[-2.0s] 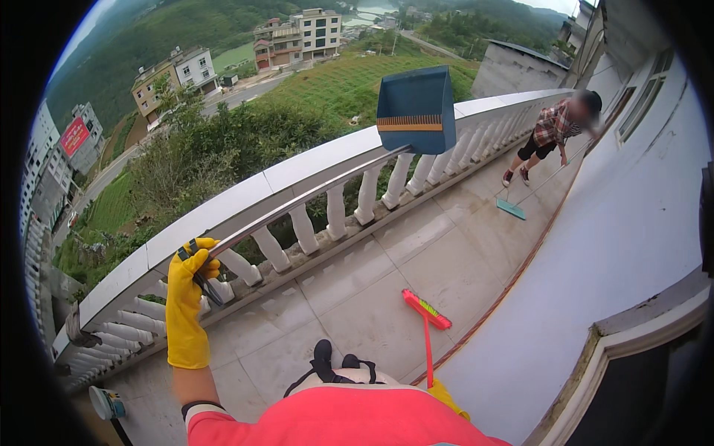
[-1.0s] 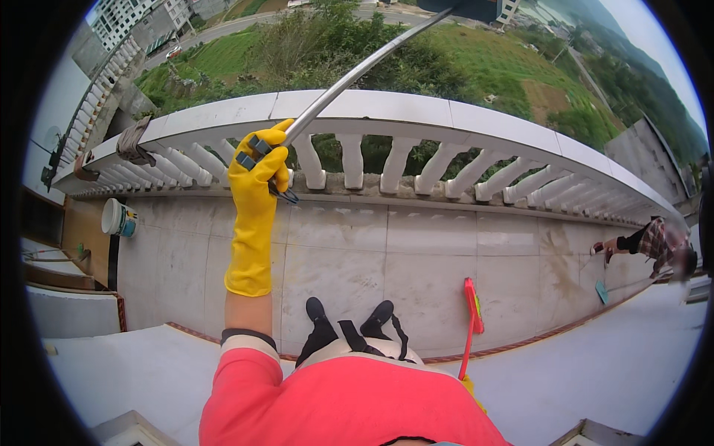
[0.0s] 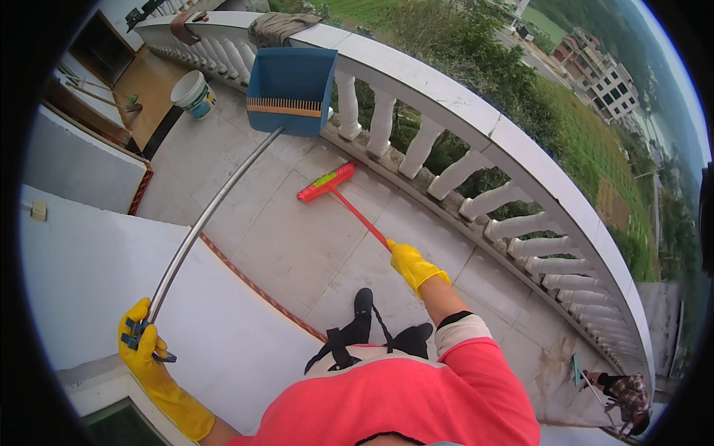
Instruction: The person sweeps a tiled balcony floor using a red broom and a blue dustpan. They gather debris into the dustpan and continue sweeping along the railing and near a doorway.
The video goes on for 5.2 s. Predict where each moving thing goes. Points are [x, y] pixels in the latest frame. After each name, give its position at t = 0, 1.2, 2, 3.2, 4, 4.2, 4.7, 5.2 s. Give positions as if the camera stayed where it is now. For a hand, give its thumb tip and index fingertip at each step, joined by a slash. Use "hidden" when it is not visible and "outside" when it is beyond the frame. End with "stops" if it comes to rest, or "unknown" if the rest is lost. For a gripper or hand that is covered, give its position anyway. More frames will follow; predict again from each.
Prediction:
red broom: [327, 183] [251, 126] [217, 116] [152, 112] [145, 86] [144, 83] [142, 72] [141, 64]
blue long-handled dustpan: [290, 94] [197, 198] [170, 158] [152, 160] [136, 120] [133, 114] [128, 103] [129, 85]
left hand: [150, 327]/[140, 306] [180, 268]/[179, 267] [150, 209]/[150, 208] [137, 190]/[137, 193] [120, 143]/[121, 145] [117, 134]/[118, 136] [115, 119]/[115, 121] [117, 100]/[117, 101]
right hand: [397, 259]/[392, 242] [317, 143]/[328, 146] [266, 126]/[268, 121] [179, 107]/[180, 109] [157, 89]/[160, 90] [156, 84]/[158, 85] [149, 75]/[152, 75] [147, 64]/[151, 64]

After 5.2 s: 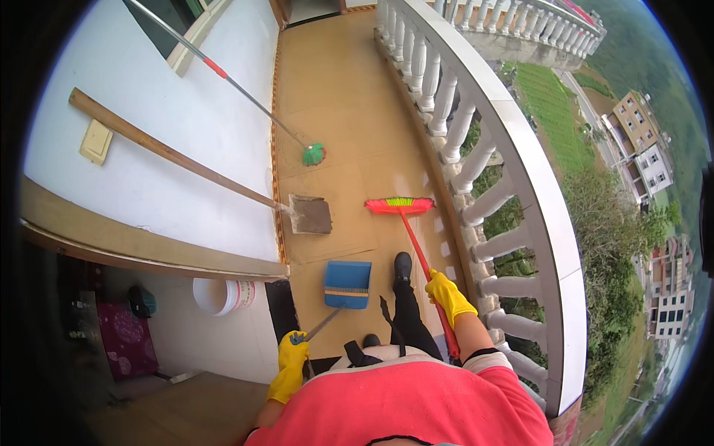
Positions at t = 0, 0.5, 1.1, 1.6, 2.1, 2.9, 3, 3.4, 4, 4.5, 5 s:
red broom: [399, 206] [392, 119] [371, 67] [356, 35] [344, 15] outside outside outside outside outside outside
blue long-handled dustpan: [347, 284] [358, 155] [337, 75] [318, 51] [300, 31] [314, 0] outside outside outside outside outside
left hand: [305, 343]/[302, 334] [305, 216]/[303, 209] [301, 102]/[301, 101] [289, 62]/[287, 64] [280, 38]/[280, 39] [289, 3]/[289, 4] outside/[291, 1] outside outside outside outside
right hand: [429, 288]/[429, 272] [419, 180]/[417, 175] [398, 100]/[398, 99] [374, 56]/[376, 59] [356, 29]/[357, 31] [347, 3]/[351, 6] [347, 1]/[351, 4] outside outside outside outside

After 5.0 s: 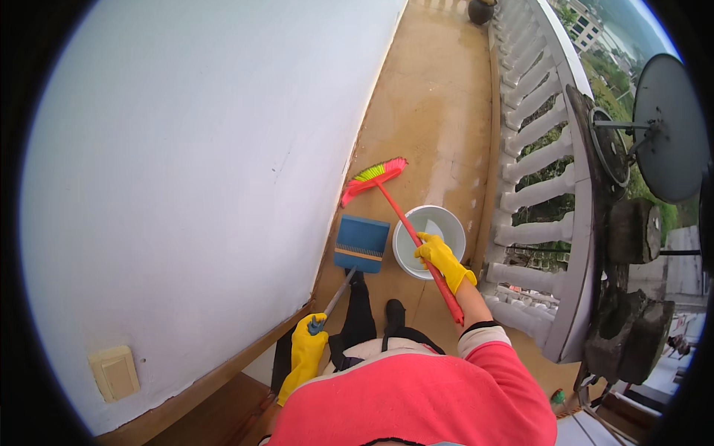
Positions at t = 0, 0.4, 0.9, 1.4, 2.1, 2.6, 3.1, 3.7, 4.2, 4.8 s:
red broom: [374, 180] [395, 135] [421, 75] [456, 111] [476, 64] [457, 59] [461, 21] [477, 39] [473, 0] outside
blue long-handled dustpan: [360, 244] [359, 172] [385, 113] [419, 72] [438, 46] [436, 19] [433, 8] [440, 5] outside outside
left hand: [323, 334]/[320, 319] [307, 268]/[308, 249] [330, 173]/[331, 161] [364, 85]/[366, 82] [397, 43]/[397, 43] [399, 14]/[397, 15] [402, 4]/[400, 5] outside outside outside
right hand: [419, 257]/[419, 235] [423, 216]/[427, 199] [426, 136]/[433, 130] [470, 219]/[477, 213] [483, 121]/[487, 122] [479, 116]/[483, 119] [476, 59]/[480, 65] [498, 70]/[501, 72] [492, 25]/[493, 27] outside/[480, 4]

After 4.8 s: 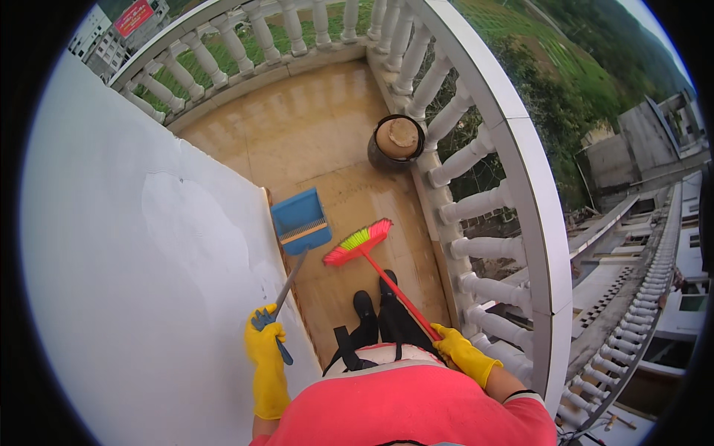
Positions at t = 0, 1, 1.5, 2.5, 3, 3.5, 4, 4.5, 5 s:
red broom: [358, 243] [344, 98] [332, 57] [266, 50] [295, 90] [221, 94] [230, 84] [186, 110] [143, 153]
blue long-handled dustpan: [301, 222] [285, 113] [257, 70] [256, 87] [240, 95] [213, 103] [198, 109] [182, 118] [142, 148]
left hand: [276, 327]/[270, 309] [237, 181]/[235, 173] [221, 112]/[221, 109] [231, 110]/[228, 113] [232, 122]/[230, 127] [223, 123]/[219, 130] [204, 121]/[201, 128] [194, 126]/[191, 134] [156, 148]/[154, 155]
right hand: [433, 345]/[430, 325] [397, 177]/[399, 168] [410, 80]/[411, 78] [343, 41]/[343, 45] [398, 65]/[393, 67] [298, 59]/[292, 63] [311, 36]/[303, 40] [250, 54]/[245, 60] [178, 101]/[186, 100]

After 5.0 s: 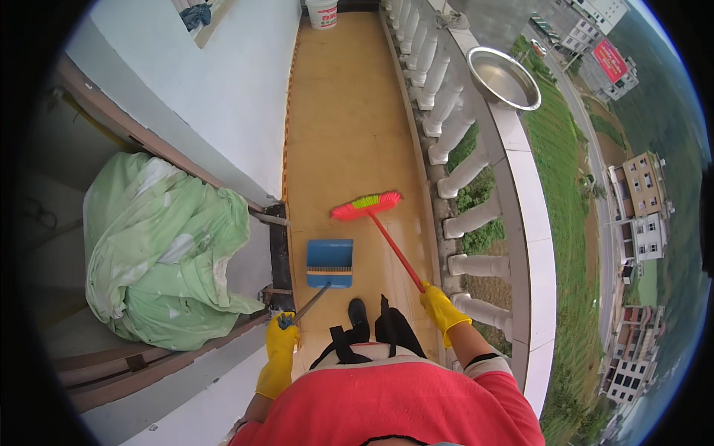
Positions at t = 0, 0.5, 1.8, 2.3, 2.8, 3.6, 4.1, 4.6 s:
red broom: [366, 206] [335, 121] [352, 8] outside outside outside outside outside
blue long-handled dustpan: [329, 263] [314, 174] [316, 14] outside outside outside outside outside
left hand: [293, 329]/[291, 316] [276, 223]/[274, 215] [289, 20]/[287, 22] outside/[300, 2] outside outside outside outside
right hand: [419, 286]/[421, 292] [377, 183]/[376, 175] [360, 28]/[362, 30] [362, 7]/[363, 9] outside/[370, 1] outside outside outside

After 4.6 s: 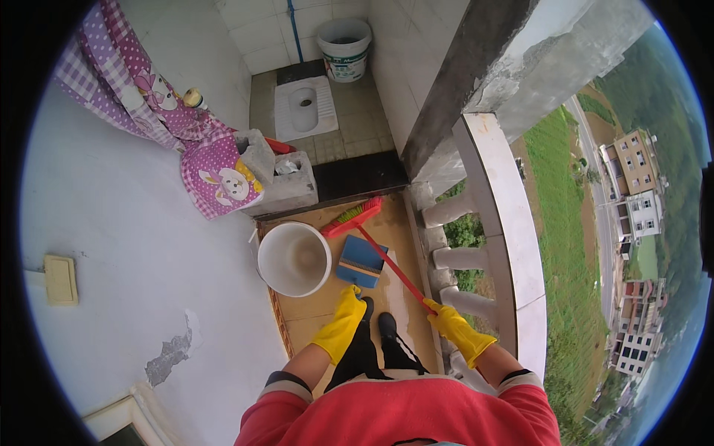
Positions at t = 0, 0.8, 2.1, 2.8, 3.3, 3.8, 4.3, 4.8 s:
red broom: [351, 217] [351, 230] [368, 261] [369, 284] [359, 249] [357, 269] [356, 325] [370, 333]
blue long-handled dustpan: [361, 262] [353, 261] [361, 268] [353, 306] [338, 318] [329, 323] [337, 335] [351, 335]
left hand: [362, 300]/[357, 291] [360, 300]/[354, 292] [343, 301]/[343, 292] [320, 335]/[323, 325] [311, 361]/[312, 350] [309, 360]/[307, 351] [306, 368]/[306, 358] [310, 357]/[312, 347]
right hand: [430, 316]/[427, 301] [449, 338]/[445, 316] [452, 371]/[445, 342] [433, 394]/[434, 368] [424, 361]/[423, 335] [414, 375]/[418, 361] outside/[404, 426] [380, 443]/[388, 421]

